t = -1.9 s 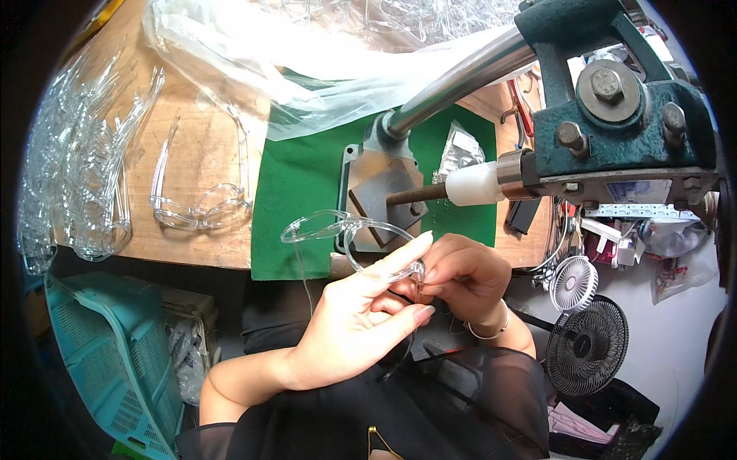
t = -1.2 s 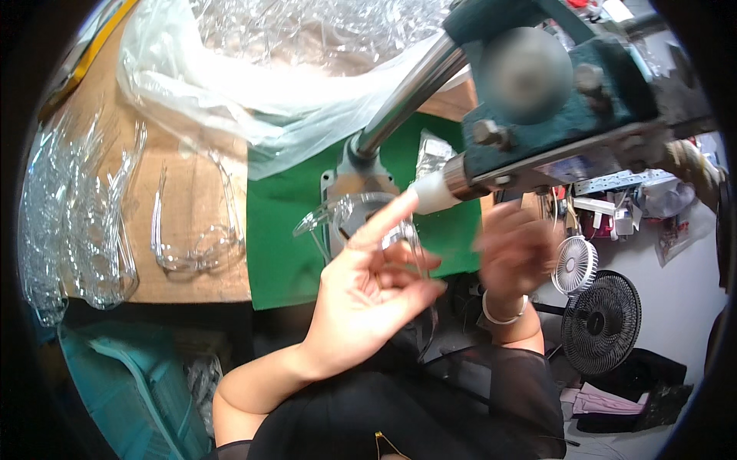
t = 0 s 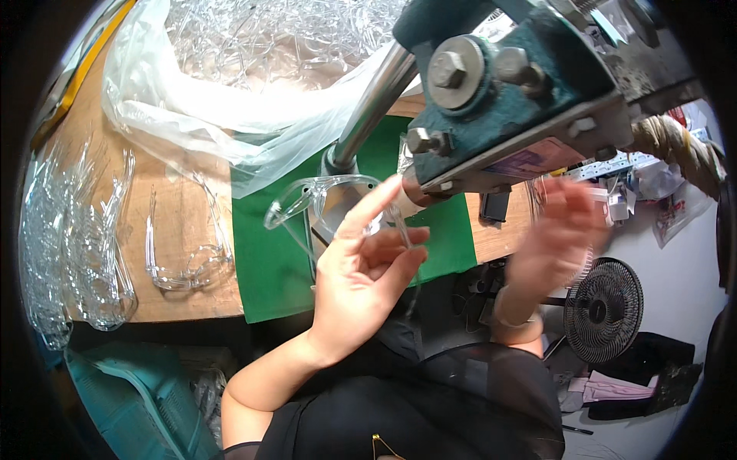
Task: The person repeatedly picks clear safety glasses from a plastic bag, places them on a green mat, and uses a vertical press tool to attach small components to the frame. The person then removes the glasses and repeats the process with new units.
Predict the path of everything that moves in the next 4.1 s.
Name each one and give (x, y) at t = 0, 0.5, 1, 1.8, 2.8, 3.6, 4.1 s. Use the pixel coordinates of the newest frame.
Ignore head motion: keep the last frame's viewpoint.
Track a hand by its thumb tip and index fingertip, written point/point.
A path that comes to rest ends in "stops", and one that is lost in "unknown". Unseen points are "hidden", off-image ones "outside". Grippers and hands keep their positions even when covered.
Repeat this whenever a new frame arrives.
clear plastic glasses frame: (325, 201) (242, 206) (299, 265) (341, 302) (379, 234) (398, 234) (188, 265)
left hand: (415, 253)/(386, 183) (265, 284)/(283, 239) (285, 247)/(312, 256) (394, 322)/(377, 254) (431, 229)/(399, 169) (433, 222)/(391, 164) (233, 254)/(217, 247)
right hand: (530, 226)/(549, 186) (408, 237)/(412, 232) (406, 235)/(410, 230) (384, 304)/(390, 292) unknown

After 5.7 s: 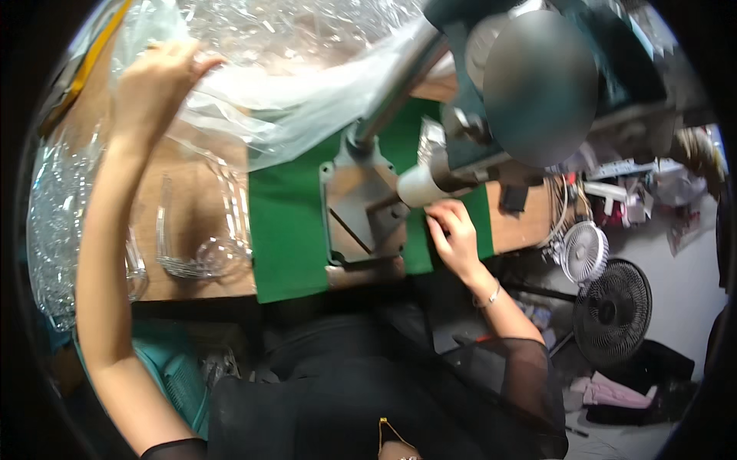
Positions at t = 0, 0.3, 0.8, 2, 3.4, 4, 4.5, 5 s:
clear plastic glasses frame: hidden (207, 147) (293, 227) (340, 254) (384, 178) (379, 178) (276, 199) (314, 181)
cloth-wrapped press lever: (697, 147) (697, 147) (697, 147) (697, 147) hidden (712, 218) (700, 151) (700, 151)
left hand: (224, 58)/(195, 58) (160, 152)/(195, 147) (327, 269)/(309, 210) (412, 323)/(393, 239) (450, 226)/(401, 143) (452, 227)/(405, 147) (371, 264)/(368, 209) (384, 265)/(328, 180)
right hand: (432, 222)/(432, 214) (432, 224)/(432, 206) (428, 209)/(429, 207) (399, 289)/(405, 279) unknown

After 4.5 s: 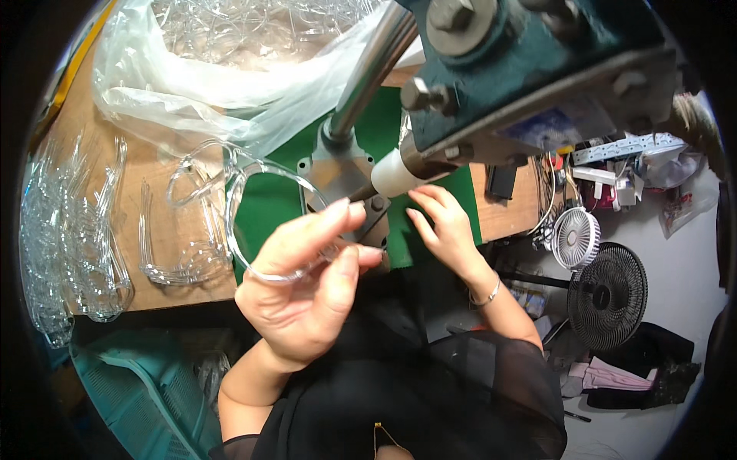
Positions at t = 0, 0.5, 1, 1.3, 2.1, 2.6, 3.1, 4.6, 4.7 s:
clear plastic glasses frame: (242, 198) (281, 177) (284, 254) (340, 259) (340, 280) (349, 273) (388, 207) (193, 256) hidden
left hand: (346, 260)/(338, 202) (359, 261)/(298, 175) (232, 256)/(283, 218) (394, 286)/(372, 218) (398, 298)/(372, 217) (402, 302)/(381, 214) (442, 210)/(397, 137) (242, 260)/(214, 233) (243, 254)/(211, 226)
right hand: (411, 215)/(413, 197) (418, 204)/(421, 200) (410, 207)/(411, 205) (408, 205)/(413, 204) (389, 284)/(391, 271) (403, 270)/(407, 256) unknown

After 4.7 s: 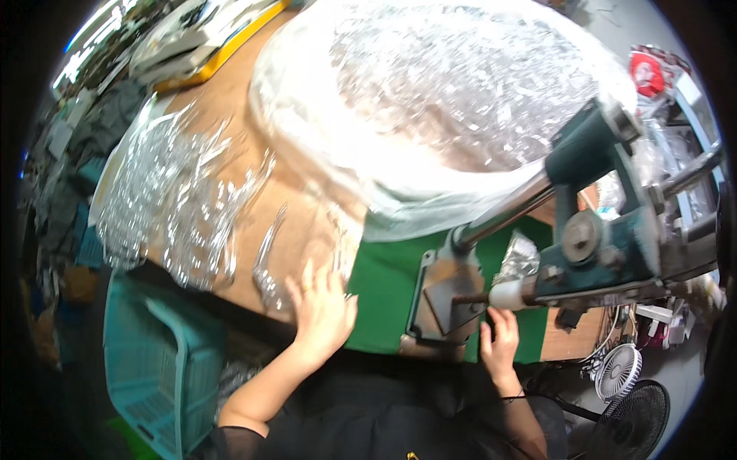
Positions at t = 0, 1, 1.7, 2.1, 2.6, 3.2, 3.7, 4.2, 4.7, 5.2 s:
clear plastic glasses frame: hidden hidden hidden (409, 129) (422, 248) (426, 302) (428, 322) (434, 332) (438, 338) (431, 341)
left hand: (353, 301)/(338, 268) (374, 127)/(376, 111) (414, 132)/(415, 125) (391, 109)/(396, 119) (435, 278)/(426, 219) (450, 333)/(453, 291) (467, 366)/(460, 300) (465, 384)/(469, 318) (462, 387)/(465, 324) (463, 390)/(465, 326)
right hand: (486, 326)/(494, 314) (489, 326)/(493, 323) (491, 323)/(493, 321) (492, 322)/(495, 320) (489, 326)/(497, 310) (498, 317)/(499, 316) (497, 314)/(500, 314) (465, 351)/(472, 349) (462, 362)/(469, 355) (460, 363)/(464, 355)

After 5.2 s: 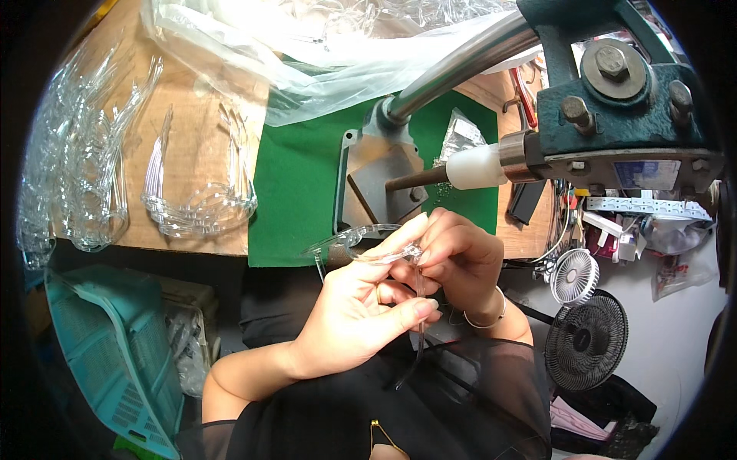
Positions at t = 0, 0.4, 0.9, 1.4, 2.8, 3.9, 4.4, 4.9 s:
clear plastic glasses frame: (368, 244) (382, 228) (430, 157) (430, 157) (354, 214) (371, 264) (380, 270) (436, 198)
cloth-wrapped press lever: (714, 214) (714, 214) hidden (715, 253) hidden hidden hidden (696, 247)
left hand: (426, 309)/(411, 218) (435, 305)/(420, 197) (496, 205)/(449, 126) (491, 210)/(461, 135) (293, 145)/(356, 155) (422, 295)/(420, 221) (424, 307)/(423, 229) (490, 202)/(470, 135)
right hand: (414, 271)/(419, 259) (442, 262)/(444, 244) unknown

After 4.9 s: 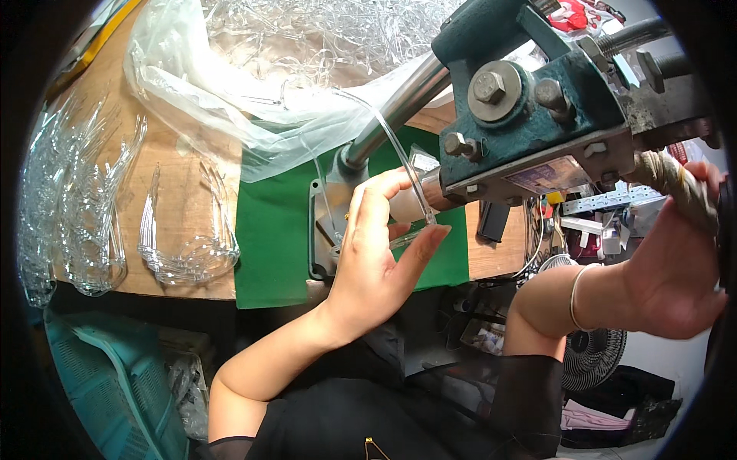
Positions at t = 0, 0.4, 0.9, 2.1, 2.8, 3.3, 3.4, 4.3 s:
clear plastic glasses frame: (389, 236) (406, 233) (349, 258) hidden hidden hidden hidden hidden
small stack of clear glasses frames: (189, 255) (189, 255) (189, 255) (185, 238) (85, 194) hidden hidden hidden
cloth-wrapped press lever: (640, 232) (605, 285) (681, 193) hidden hidden hidden hidden hidden
left hand: (439, 233)/(413, 177) (450, 227)/(421, 176) (393, 261)/(350, 191) (213, 279)/(204, 240) (101, 149)/(112, 140) (100, 165)/(114, 153) (94, 174)/(111, 152) (243, 185)/(249, 97)

